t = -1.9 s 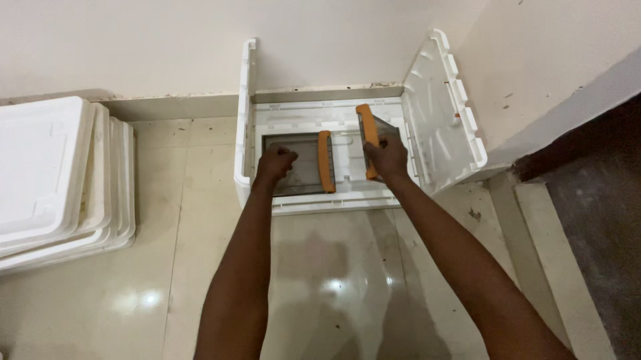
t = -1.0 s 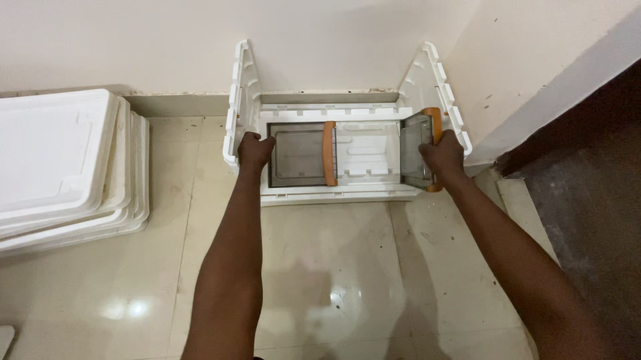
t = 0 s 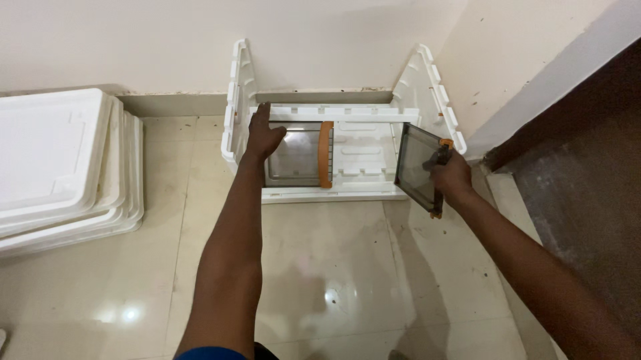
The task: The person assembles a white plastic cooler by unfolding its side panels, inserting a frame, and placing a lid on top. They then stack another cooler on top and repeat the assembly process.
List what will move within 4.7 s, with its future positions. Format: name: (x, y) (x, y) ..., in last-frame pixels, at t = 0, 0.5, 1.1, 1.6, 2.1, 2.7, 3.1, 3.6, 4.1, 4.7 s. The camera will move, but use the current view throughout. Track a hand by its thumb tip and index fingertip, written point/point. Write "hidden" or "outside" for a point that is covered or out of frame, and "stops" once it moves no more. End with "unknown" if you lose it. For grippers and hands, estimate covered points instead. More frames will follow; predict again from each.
white foldable plastic cooler box with orange-handled doors: (339, 145) (330, 146) (333, 147) (336, 145) (334, 144) (340, 147) (342, 149) (343, 149) (331, 148) (326, 143)
left hand: (282, 130)/(266, 102) (278, 140)/(263, 106) (271, 140)/(266, 114) (262, 138)/(264, 123) (261, 151)/(260, 133) (233, 131)/(223, 113) (238, 142)/(227, 128) (242, 138)/(230, 127) (316, 148)/(313, 139) (399, 158)/(398, 141)
right hand: (434, 170)/(433, 158) (430, 182)/(433, 169) (397, 181)/(419, 150) (370, 192)/(398, 153) (375, 162)/(371, 145) (322, 157)/(311, 143) (323, 159)/(312, 146) (328, 162)/(315, 146) (360, 166)/(353, 148) (446, 154)/(435, 140)

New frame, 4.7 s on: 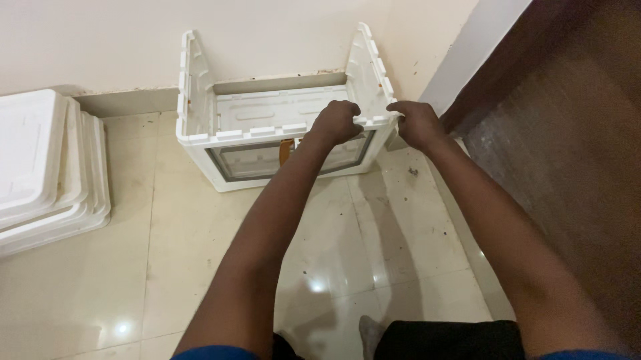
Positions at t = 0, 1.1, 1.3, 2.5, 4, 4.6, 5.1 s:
white foldable plastic cooler box with orange-handled doors: (287, 122) (287, 127) (286, 129) (290, 146) (310, 145) stops
left hand: (359, 129)/(357, 114) (359, 118)/(356, 110) (325, 109)/(323, 105) (259, 181)/(266, 166) (200, 115)/(198, 100) stops
right hand: (401, 119)/(389, 108) (384, 117)/(384, 110) (368, 124)/(367, 116) (342, 169)/(333, 160) (297, 185)/(284, 173) (292, 190)/(275, 174) (294, 196)/(266, 177)

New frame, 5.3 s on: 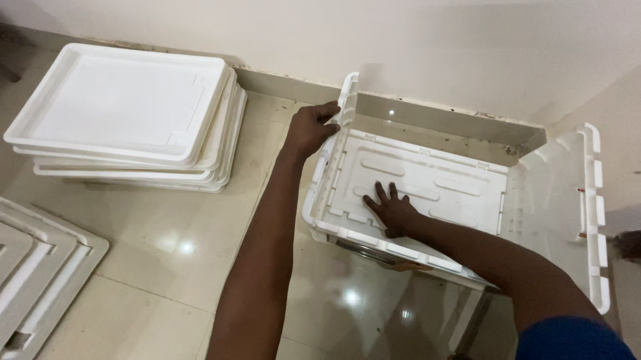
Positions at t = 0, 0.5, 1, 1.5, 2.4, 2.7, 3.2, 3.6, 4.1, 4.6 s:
white foldable plastic cooler box with orange-handled doors: (439, 204) (428, 200) (437, 196) (442, 187) (443, 183) (423, 188) (405, 176) (410, 177) (433, 183) (431, 186)
left hand: (337, 129)/(336, 108) (337, 129)/(335, 110) (339, 125)/(335, 109) (338, 124)/(335, 110) (346, 124)/(341, 111) (371, 122)/(371, 110) (452, 152)/(450, 134) (472, 178)/(460, 164) (432, 242)/(430, 217) (369, 224)/(381, 215)
right hand: (388, 235)/(366, 197) (388, 222)/(362, 181) (412, 148)/(407, 135) (435, 107)/(437, 104) (442, 114)/(447, 86) (499, 139)/(512, 114) (564, 166)/(568, 149) (556, 178)/(576, 161) (509, 290)/(497, 256) (508, 275)/(497, 258)

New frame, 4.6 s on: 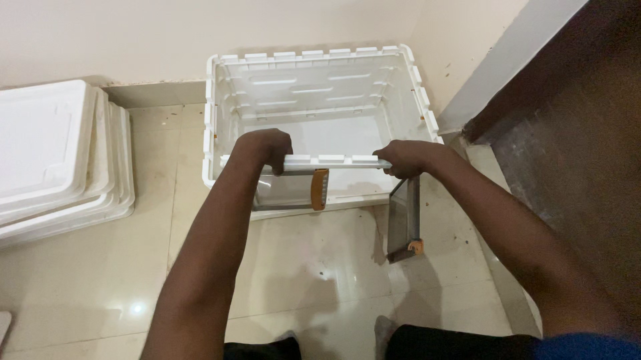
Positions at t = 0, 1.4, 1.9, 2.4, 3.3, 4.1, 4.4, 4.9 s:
white foldable plastic cooler box with orange-handled doors: (320, 130) (320, 127) (336, 130) (336, 130) (339, 128) (344, 117) (348, 116) (342, 120)
left hand: (273, 174)/(283, 165) (286, 161)/(280, 149) (273, 118)/(274, 112) (235, 95)/(244, 85) (229, 98)/(243, 85) (230, 102)/(224, 83) stops
right hand: (392, 173)/(383, 165) (359, 143)/(366, 144) (340, 153)/(350, 142) (335, 156)/(332, 145) (326, 160)/(304, 131) (336, 57)/(330, 47) (334, 48)/(330, 41) (350, 50)/(351, 38)

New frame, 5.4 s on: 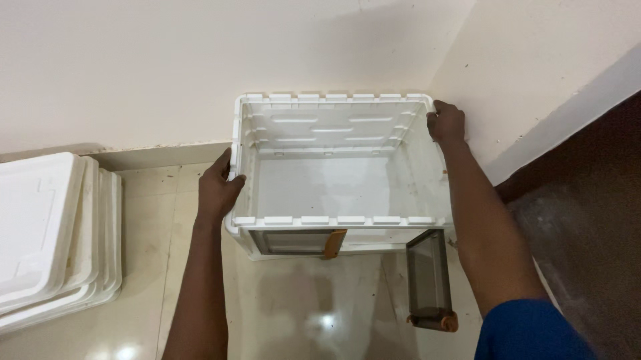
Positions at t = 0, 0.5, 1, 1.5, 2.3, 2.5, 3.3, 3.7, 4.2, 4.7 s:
white foldable plastic cooler box with orange-handled doors: (338, 177) (339, 176) (332, 172) (336, 169) (344, 167) (345, 174) (344, 172) (342, 170) (350, 173) (354, 173)
left hand: (244, 176)/(227, 148) (244, 177)/(229, 147) (230, 196)/(219, 173) (239, 213)/(226, 180) (249, 206)/(233, 177) (250, 203)/(234, 179) (250, 213)/(227, 185) (254, 223)/(234, 188) (250, 231)/(231, 187) (246, 226)/(248, 200)
right hand: (431, 114)/(435, 113) (427, 117)/(440, 103) (430, 164)/(442, 154) (448, 176)/(457, 159) (457, 178)/(465, 179) (463, 189)/(459, 197) (376, 245)/(375, 237) (357, 229)/(359, 217) (348, 223)/(344, 206) (326, 221)/(321, 203)

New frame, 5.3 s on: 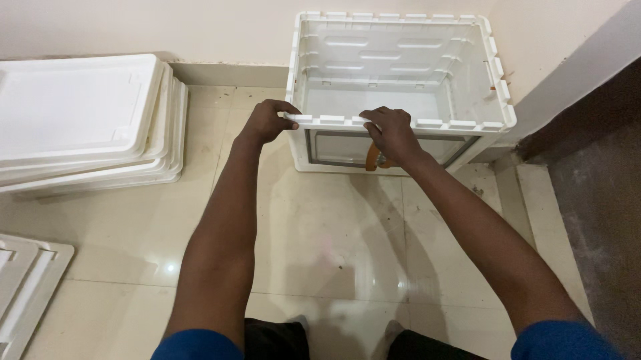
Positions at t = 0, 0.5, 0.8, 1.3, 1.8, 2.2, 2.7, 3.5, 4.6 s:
white foldable plastic cooler box with orange-handled doors: (394, 96) (383, 96) (374, 94) (365, 94) (367, 95) (375, 93) (385, 95) stops
left hand: (295, 128)/(297, 116) (307, 131)/(296, 97) (340, 127)/(339, 101) (341, 124)/(362, 115) (344, 111)/(349, 90) (290, 110)/(276, 96) (289, 106)/(284, 88) (230, 72)/(219, 67) (44, 130)/(73, 133)
right hand: (365, 124)/(361, 115) (390, 133)/(386, 115) (420, 128)/(423, 103) (490, 123)/(493, 112) (488, 117)/(492, 111) (485, 113)/(489, 105) (491, 116)/(494, 107) (364, 92)/(381, 64) (165, 80)/(182, 76)

